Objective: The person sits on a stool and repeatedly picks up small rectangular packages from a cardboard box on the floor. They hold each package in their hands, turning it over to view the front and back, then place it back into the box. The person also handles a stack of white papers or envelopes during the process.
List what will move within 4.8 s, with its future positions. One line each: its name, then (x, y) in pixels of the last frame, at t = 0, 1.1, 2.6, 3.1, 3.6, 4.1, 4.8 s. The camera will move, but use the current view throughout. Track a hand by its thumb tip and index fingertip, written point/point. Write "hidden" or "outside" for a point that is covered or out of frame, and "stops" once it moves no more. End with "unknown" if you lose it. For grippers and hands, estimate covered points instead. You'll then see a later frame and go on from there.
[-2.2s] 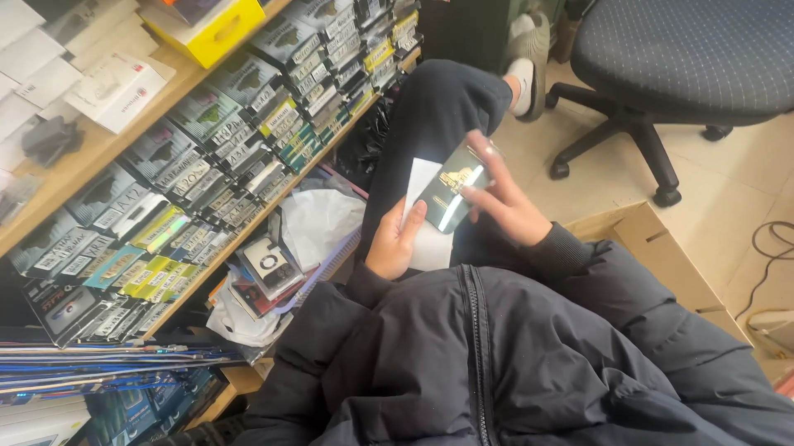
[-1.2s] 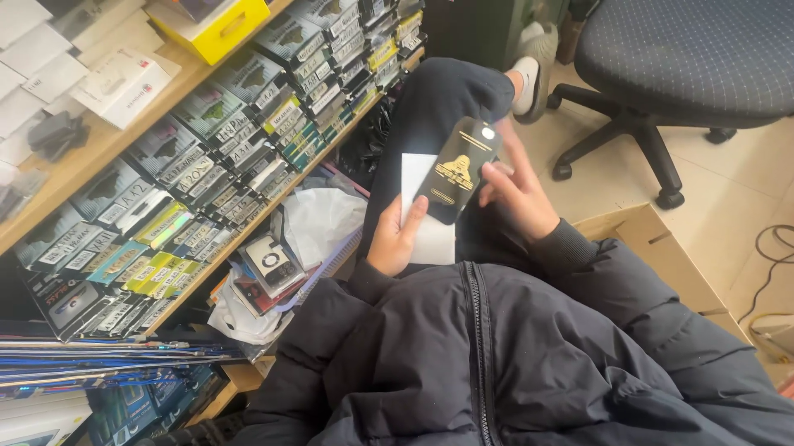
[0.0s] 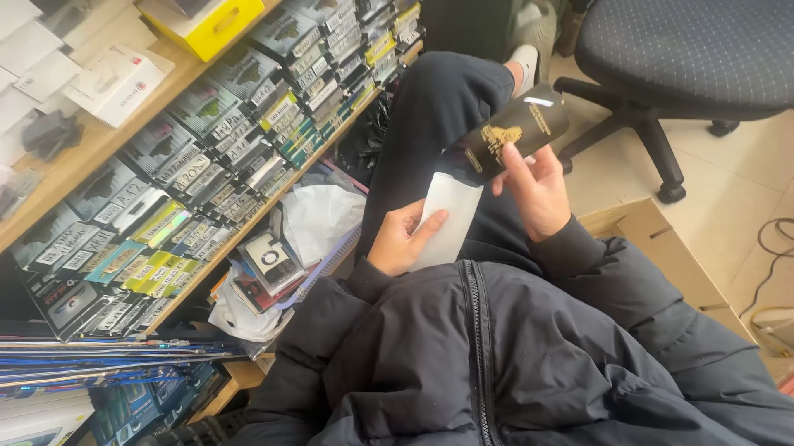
white paper sleeve: (447, 221) (438, 219) (493, 170) (513, 156) (633, 189) hidden hidden
left hand: (450, 209)/(451, 216) (429, 204)/(439, 208) outside/(448, 13) (374, 349)/(428, 332) (413, 192)/(421, 177) (424, 190)/(431, 175) (422, 189)/(429, 174)
right hand: (511, 146)/(512, 131) (455, 201)/(450, 164) (522, 150)/(530, 129) (546, 144)/(559, 125) (666, 193)/(683, 182) (600, 294)/(609, 288) (565, 291)/(568, 277)

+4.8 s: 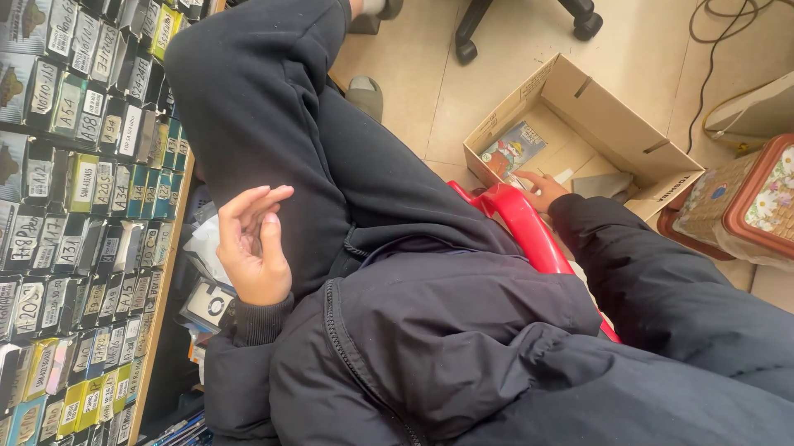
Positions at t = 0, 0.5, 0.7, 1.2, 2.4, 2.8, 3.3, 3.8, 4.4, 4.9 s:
stack of white paper sleeves: hidden hidden (537, 183) (548, 168) (208, 246) (231, 240) (258, 251) (263, 258) (264, 261) (184, 298)
black and silver screen protector box: hidden hidden hidden (572, 235) (572, 235) (574, 234) (586, 197) (383, 81) (178, 275) (197, 296)
left hand: (269, 212)/(266, 191) (269, 212)/(266, 192) (271, 214)/(268, 194) (267, 214)/(266, 194) (239, 255)/(241, 211) (246, 254)/(236, 187) (275, 261)/(245, 191) (286, 254)/(239, 216) (267, 242)/(228, 202) (119, 283)/(104, 248)
right hand: (517, 191)/(515, 174) (530, 185)/(536, 171) (516, 191)/(532, 172) (559, 169)/(572, 128) (533, 158)/(553, 149) (550, 214)/(564, 212) (579, 183)/(588, 171) (486, 156)/(454, 57) (313, 212)/(311, 163) (310, 261)/(269, 189)

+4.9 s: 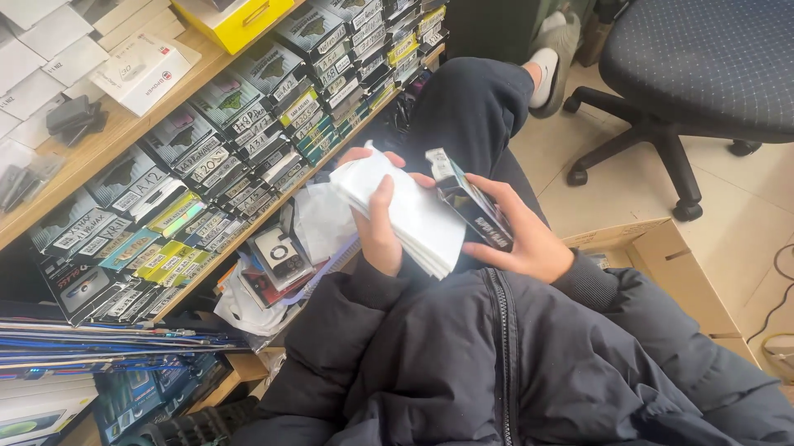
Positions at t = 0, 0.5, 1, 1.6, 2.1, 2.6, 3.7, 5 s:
stack of white paper sleeves: (399, 211) (350, 198) (389, 183) hidden hidden hidden hidden hidden
black and silver screen protector box: (471, 206) (460, 226) (459, 222) (486, 204) (486, 209) (487, 212) (490, 220) (489, 199)
left hand: (384, 174)/(372, 150) (316, 171)/(302, 148) (407, 166)/(379, 152) (437, 175)/(451, 157) (440, 175)/(445, 167) (445, 182)/(449, 173) (462, 197)/(459, 192) (439, 179)/(449, 160)
right hand: (469, 242)/(477, 177) (458, 271)/(450, 209) (453, 268)/(452, 201) (471, 236)/(474, 185) (469, 241)/(467, 198) (466, 241)/(467, 202) (467, 249)/(465, 213) (488, 215)/(491, 202)

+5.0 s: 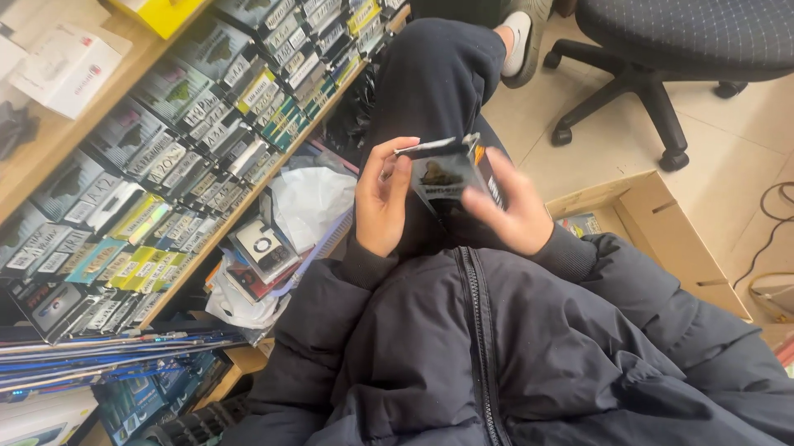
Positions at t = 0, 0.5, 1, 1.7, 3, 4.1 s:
black and silver screen protector box: (452, 177) (476, 193) (476, 199) (475, 189) (707, 197) (586, 317)
left hand: (405, 157)/(415, 135) (434, 171)/(445, 151) (429, 171)/(439, 156) (439, 176)/(430, 153) (430, 164)/(432, 150) (441, 174)/(438, 164)
right hand: (463, 190)/(466, 176) (504, 157)/(494, 144) (503, 157)/(490, 152) (495, 159)/(496, 136) (758, 178)/(765, 180) (591, 284)/(606, 280)

